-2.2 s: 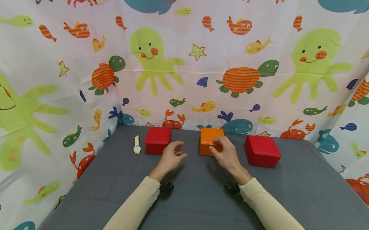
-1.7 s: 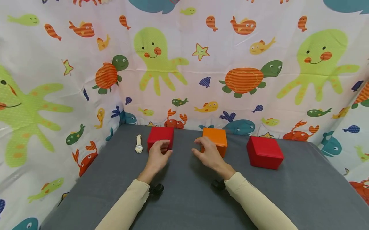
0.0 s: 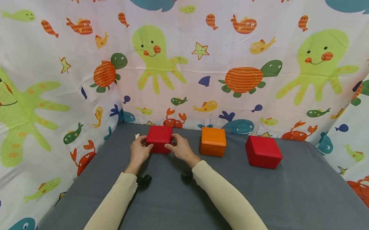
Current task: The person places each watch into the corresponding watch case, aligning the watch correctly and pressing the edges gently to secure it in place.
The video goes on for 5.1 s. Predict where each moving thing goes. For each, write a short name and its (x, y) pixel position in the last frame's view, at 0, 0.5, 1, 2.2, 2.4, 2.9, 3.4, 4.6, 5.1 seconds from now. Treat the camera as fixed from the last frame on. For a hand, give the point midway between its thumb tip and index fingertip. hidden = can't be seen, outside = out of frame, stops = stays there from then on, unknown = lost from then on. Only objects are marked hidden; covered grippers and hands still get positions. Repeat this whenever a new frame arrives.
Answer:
small red watch case: (159, 139) (164, 140) (171, 141) stops
left hand: (152, 139) (158, 141) (164, 143) (169, 147) stops
right hand: (170, 140) (174, 139) (181, 140) (186, 142) (186, 142) (184, 142) (182, 143) (183, 144) (181, 137)

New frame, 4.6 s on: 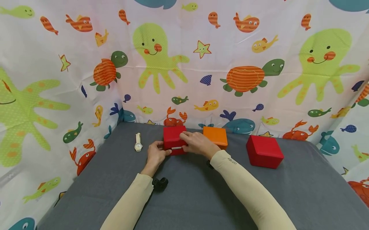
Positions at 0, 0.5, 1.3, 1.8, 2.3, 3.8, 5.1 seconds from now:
left hand: (169, 146) (169, 147) (169, 147) (169, 147) (169, 147) (147, 145) (143, 146)
right hand: (184, 143) (182, 137) (183, 121) (184, 117) (185, 118) (177, 142) (177, 143)

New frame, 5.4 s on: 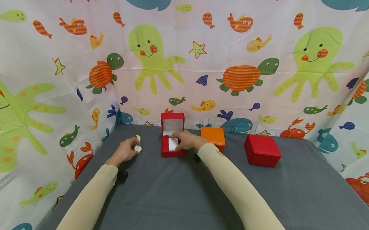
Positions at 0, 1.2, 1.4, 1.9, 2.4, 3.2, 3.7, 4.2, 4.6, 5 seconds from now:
cream-strapped wristwatch: (138, 147) (148, 142) (151, 139) (167, 137) (177, 141) (179, 146) stops
white watch cushion: (174, 144) (176, 139) (178, 140) (181, 145) (186, 149) stops
left hand: (142, 148) (151, 142) (154, 139) (170, 137) (180, 140) (182, 145) stops
right hand: (175, 144) (177, 139) (180, 139) (184, 144) (189, 146) stops

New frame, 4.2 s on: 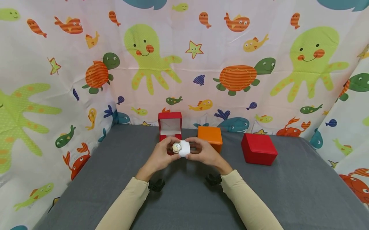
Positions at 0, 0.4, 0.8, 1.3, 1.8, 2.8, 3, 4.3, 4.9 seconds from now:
cream-strapped wristwatch: (176, 148) (176, 147) (175, 147) (176, 147) (181, 146) (180, 150) (181, 150) (182, 153) (183, 150)

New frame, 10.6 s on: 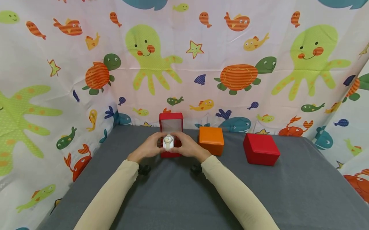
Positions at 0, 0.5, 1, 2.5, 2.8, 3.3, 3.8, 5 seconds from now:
right hand: (172, 142) (173, 141) (176, 141) (175, 141) (175, 132) (177, 115) (176, 119) (178, 140)

